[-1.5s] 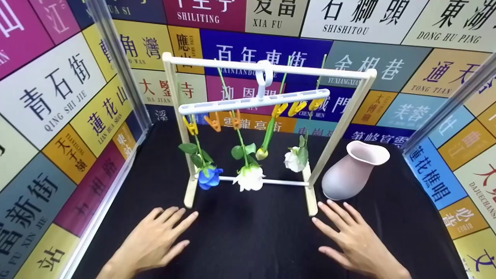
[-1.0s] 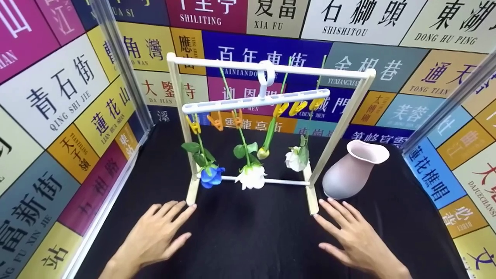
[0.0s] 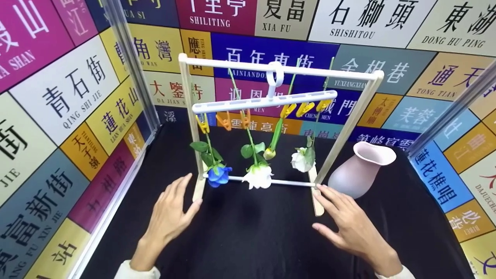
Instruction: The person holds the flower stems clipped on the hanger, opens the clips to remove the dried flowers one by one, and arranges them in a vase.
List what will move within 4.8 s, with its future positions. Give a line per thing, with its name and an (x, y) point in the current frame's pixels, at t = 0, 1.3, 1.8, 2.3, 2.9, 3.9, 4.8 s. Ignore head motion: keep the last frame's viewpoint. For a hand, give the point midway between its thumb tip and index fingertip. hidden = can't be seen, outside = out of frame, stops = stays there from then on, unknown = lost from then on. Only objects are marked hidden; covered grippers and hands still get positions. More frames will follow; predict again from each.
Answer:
left hand: (201, 184) (219, 162) (219, 158) (221, 159) (219, 160) (219, 161) (214, 165)
right hand: (319, 205) (300, 181) (295, 176) (284, 165) (271, 155) (234, 138) (214, 128)

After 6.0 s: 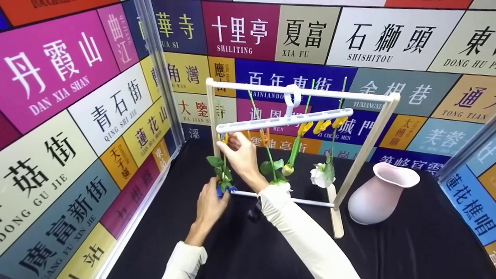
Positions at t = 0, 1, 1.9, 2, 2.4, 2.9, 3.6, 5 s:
blue rose: (225, 177) (223, 179) (220, 182) (220, 183) (221, 193) (217, 200) (212, 206) (199, 214)
left hand: (230, 181) (228, 182) (226, 185) (226, 187) (224, 196) (220, 204) (214, 211) (197, 218)
right hand: (227, 137) (227, 138) (227, 138) (226, 138) (223, 137) (224, 136) (226, 144) (238, 170)

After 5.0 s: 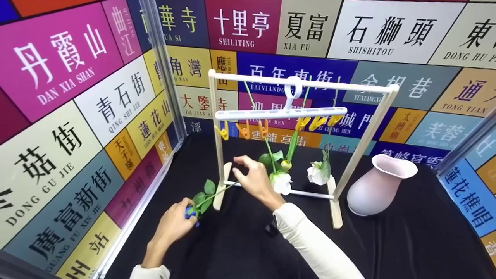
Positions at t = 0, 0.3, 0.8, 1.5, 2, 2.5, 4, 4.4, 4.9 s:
blue rose: (201, 204) (201, 204) (202, 206) (204, 209) (208, 211) (214, 212) (236, 217) (243, 217) (249, 219)
left hand: (199, 208) (199, 209) (199, 210) (200, 213) (204, 215) (209, 214) (231, 199) (239, 187) (247, 178)
right hand: (239, 161) (239, 169) (238, 180) (241, 193) (246, 200) (253, 205) (278, 211) (287, 213) (294, 214)

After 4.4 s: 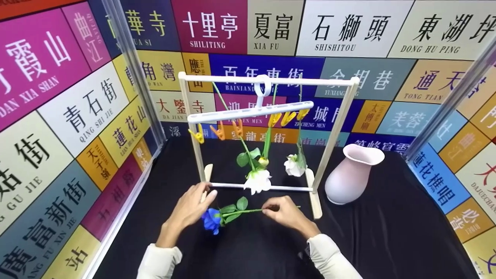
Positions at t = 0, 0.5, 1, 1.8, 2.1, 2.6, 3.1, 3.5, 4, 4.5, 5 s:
blue rose: (225, 216) (231, 217) (239, 219) (250, 220) (253, 220) (258, 219) (262, 214) (269, 207) (279, 183) (290, 156) (299, 139)
left hand: (219, 187) (226, 177) (233, 171) (249, 154) (253, 151) (256, 150) (256, 152) (254, 152) stops
right hand: (268, 207) (275, 208) (283, 209) (295, 210) (299, 210) (304, 209) (308, 206) (316, 200) (328, 183) (338, 166) (346, 153)

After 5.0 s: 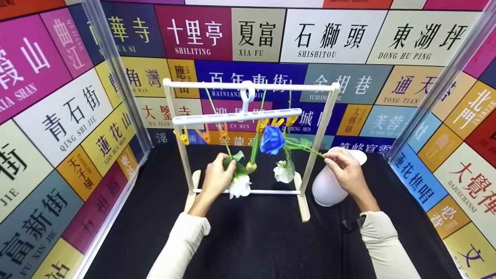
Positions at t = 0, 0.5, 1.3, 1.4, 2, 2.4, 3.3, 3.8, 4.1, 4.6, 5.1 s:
blue rose: (284, 143) (291, 132) (298, 116) (299, 115) (306, 111) (310, 110) (314, 122) (317, 129) (321, 135) (322, 133) (317, 136)
right hand: (330, 155) (337, 141) (342, 131) (342, 131) (340, 130) (340, 132) (339, 141) (341, 147) (339, 150) (341, 153) (343, 158)

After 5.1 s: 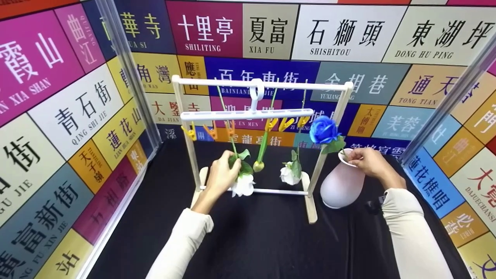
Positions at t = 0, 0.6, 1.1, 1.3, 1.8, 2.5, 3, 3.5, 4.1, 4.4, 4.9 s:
blue rose: (329, 137) (323, 150) (322, 148) stops
right hand: (354, 160) (355, 162) (354, 159) (355, 157) (366, 135) (345, 124) (313, 123) (283, 124) (258, 127) (252, 127) (244, 126)

